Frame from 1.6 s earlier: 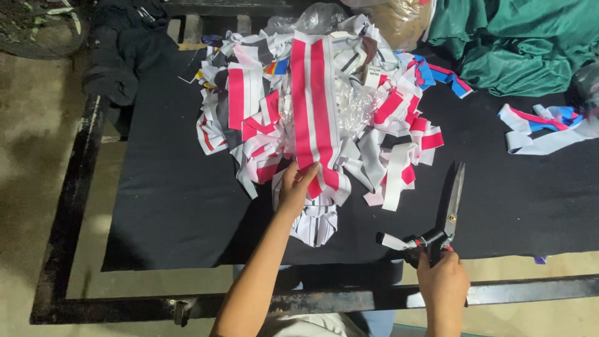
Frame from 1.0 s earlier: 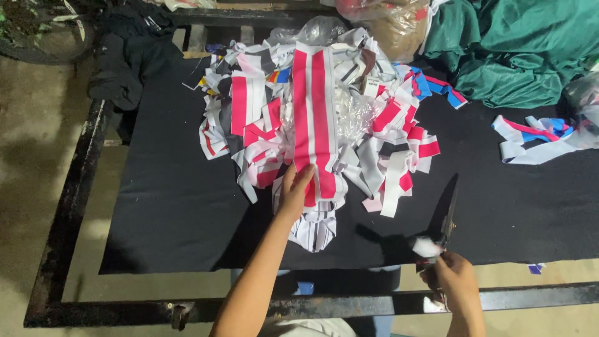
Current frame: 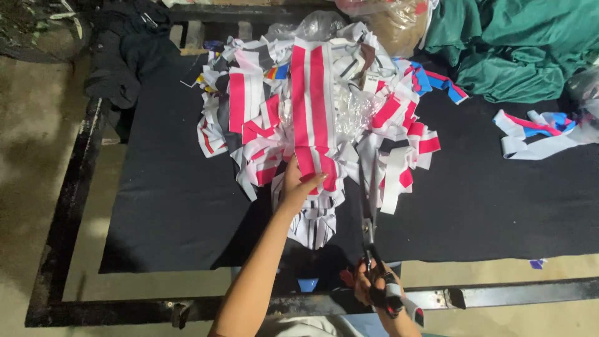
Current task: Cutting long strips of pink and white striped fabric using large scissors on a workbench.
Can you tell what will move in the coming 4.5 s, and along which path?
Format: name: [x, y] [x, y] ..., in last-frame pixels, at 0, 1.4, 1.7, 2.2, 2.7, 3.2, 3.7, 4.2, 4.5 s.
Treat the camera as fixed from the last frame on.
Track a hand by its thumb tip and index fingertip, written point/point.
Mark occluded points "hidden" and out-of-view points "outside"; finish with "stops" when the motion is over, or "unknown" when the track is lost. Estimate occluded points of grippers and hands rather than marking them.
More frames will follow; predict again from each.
large metal scissors: [368, 230] [340, 218] [338, 212] [328, 219] stops
left hand: [326, 175]/[311, 147] [325, 189]/[310, 150] [324, 189]/[311, 153] [307, 163]/[308, 154] [306, 164]/[297, 156] [310, 168]/[302, 159] [316, 171]/[314, 165] [310, 170]/[299, 158] [312, 171]/[297, 159]
right hand: [383, 285]/[368, 285] [359, 265]/[339, 254] [350, 260]/[336, 257] [342, 267]/[327, 254] [339, 256]/[327, 257] [345, 254]/[333, 259] [338, 255]/[329, 254] [331, 260]/[327, 259] [339, 258]/[327, 259]

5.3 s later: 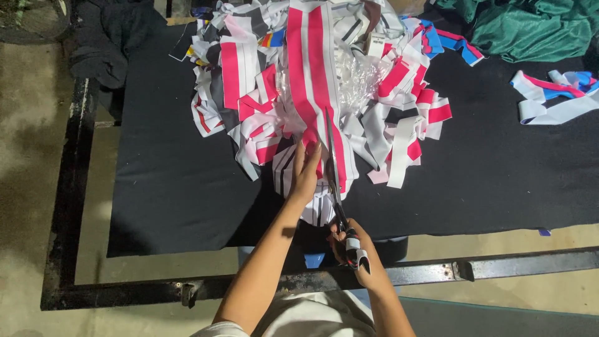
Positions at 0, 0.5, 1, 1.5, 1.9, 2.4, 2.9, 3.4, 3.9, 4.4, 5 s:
large metal scissors: [336, 192] [335, 192] [333, 193] [332, 194] [333, 195] [333, 195] [335, 196] [339, 201] [338, 207] stops
left hand: [317, 147]/[305, 131] [317, 147]/[300, 135] [316, 147]/[303, 135] [315, 148]/[301, 133] [316, 147]/[307, 129] [314, 147]/[303, 133] [317, 148]/[299, 137] [316, 144]/[327, 147] [315, 144]/[304, 140] [313, 142]/[308, 138] [309, 139]/[316, 137]
right hand: [348, 239]/[331, 236] [349, 241]/[331, 235] [339, 231]/[330, 235] [343, 239]/[328, 235] [345, 248]/[331, 238] [345, 242]/[331, 242] [336, 234]/[334, 244] [360, 256]/[338, 251] [358, 254]/[336, 255] [349, 246]/[337, 255] [344, 245]/[335, 255]

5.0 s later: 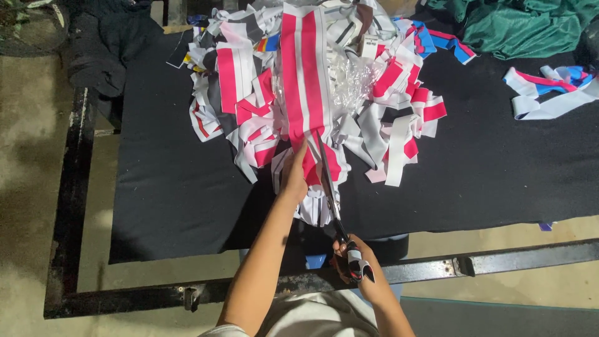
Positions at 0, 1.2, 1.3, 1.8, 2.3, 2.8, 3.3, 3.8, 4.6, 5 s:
large metal scissors: [334, 206] [339, 199] [339, 198] [337, 190] [336, 185] [336, 187] [334, 188] [329, 192] stops
left hand: [306, 140]/[313, 138] [316, 154]/[307, 130] [317, 156]/[312, 131] [319, 157]/[305, 132] [319, 156]/[315, 133] [318, 155]/[311, 135] [311, 146]/[297, 129] [305, 141]/[301, 140] [301, 141]/[291, 141] [299, 141]/[292, 138]
right hand: [343, 244]/[335, 254] [352, 254]/[344, 247] [358, 248]/[343, 244] [342, 227]/[340, 233] [342, 223]/[338, 227] [354, 227]/[338, 230] [345, 227]/[336, 230] [336, 233]/[332, 232] [345, 235]/[332, 233] [335, 232]/[335, 232]

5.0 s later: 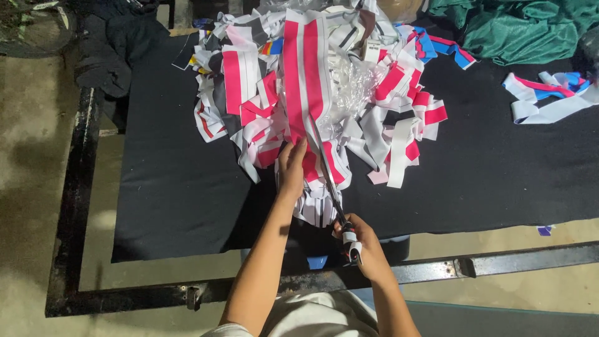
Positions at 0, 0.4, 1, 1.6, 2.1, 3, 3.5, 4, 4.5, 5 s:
large metal scissors: [332, 193] [334, 193] [335, 193] [335, 194] [335, 194] [336, 194] [367, 224] [466, 172] [465, 167] [465, 167]
long pink and white striped fabric strip: [304, 100] [303, 100] [304, 100] [303, 101] [303, 100] [303, 99] [304, 103] [306, 103] [308, 104] [319, 138]
left hand: [303, 142]/[295, 140] [302, 142]/[295, 140] [302, 142]/[295, 140] [302, 142]/[295, 139] [302, 143]/[295, 140] [301, 143]/[294, 140] [300, 142]/[291, 143] [298, 141]/[299, 140] [317, 150]/[315, 151] [343, 197]/[335, 204]
right hand: [338, 232]/[338, 233] [340, 231]/[340, 234] [344, 230]/[341, 235] [351, 235]/[339, 237] [343, 233]/[341, 237] [342, 234]/[342, 235] [386, 270]/[380, 260] [449, 197]/[462, 207] [395, 187]/[406, 174] [362, 189]/[365, 195]

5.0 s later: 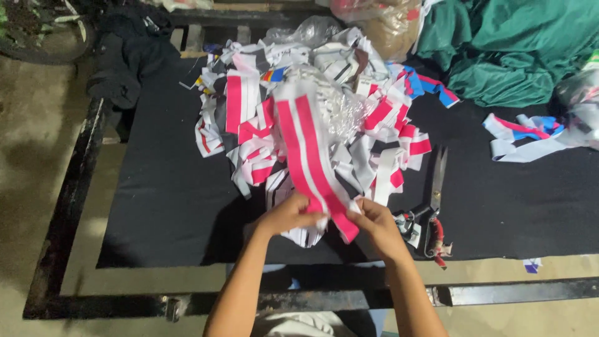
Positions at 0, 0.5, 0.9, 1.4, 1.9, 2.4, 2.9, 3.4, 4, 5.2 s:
large metal scissors: [436, 201] [436, 201] [436, 201] [436, 201] [436, 201] [436, 201] [422, 178] [419, 184] [414, 180] [414, 179]
long pink and white striped fabric strip: [307, 161] [312, 141] [341, 53] [303, 122] [301, 122] [298, 124] [297, 123] [295, 122] stops
left hand: [326, 217]/[318, 223] [312, 120]/[308, 115] [341, 60]/[349, 49] [303, 167]/[299, 164] [309, 157]/[309, 167] [300, 155]/[295, 152] [291, 154]/[291, 152] [292, 153]/[293, 154] [311, 165]/[306, 162] [298, 157]/[298, 155]
right hand: [344, 211]/[348, 217] [331, 112]/[329, 116] [353, 70]/[353, 65] [342, 170]/[340, 174] [349, 171]/[347, 172] [420, 186]/[443, 193] [420, 187]/[431, 189] [419, 195]/[436, 205] [407, 217]/[427, 203] [413, 198]/[408, 199]

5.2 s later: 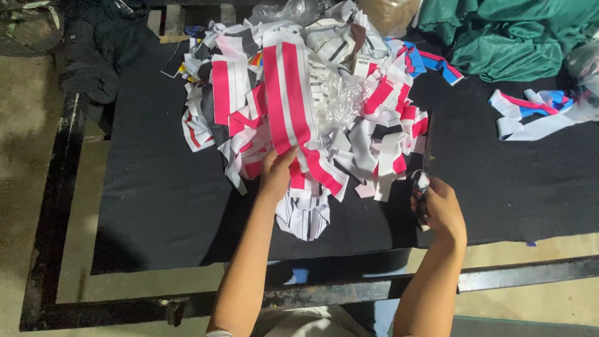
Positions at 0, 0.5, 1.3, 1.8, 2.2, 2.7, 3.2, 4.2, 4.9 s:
large metal scissors: [426, 173] [430, 153] [315, 238] [308, 232] [308, 214] [305, 209] [302, 208] [311, 209] [310, 210]
left hand: [297, 148]/[297, 145] [297, 152]/[295, 141] [306, 164]/[302, 148] [310, 169]/[307, 148] [312, 174]/[308, 151] [308, 164]/[301, 141] [305, 167]/[304, 143] [303, 163]/[301, 141] [287, 141]/[293, 145]
right hand: [419, 186]/[414, 187] [435, 174]/[435, 172] [378, 290]/[351, 254] [356, 266]/[342, 263] [335, 245]/[331, 244] [328, 242]/[334, 245] [330, 240]/[331, 245] [329, 240]/[319, 220] [331, 245]/[321, 220]

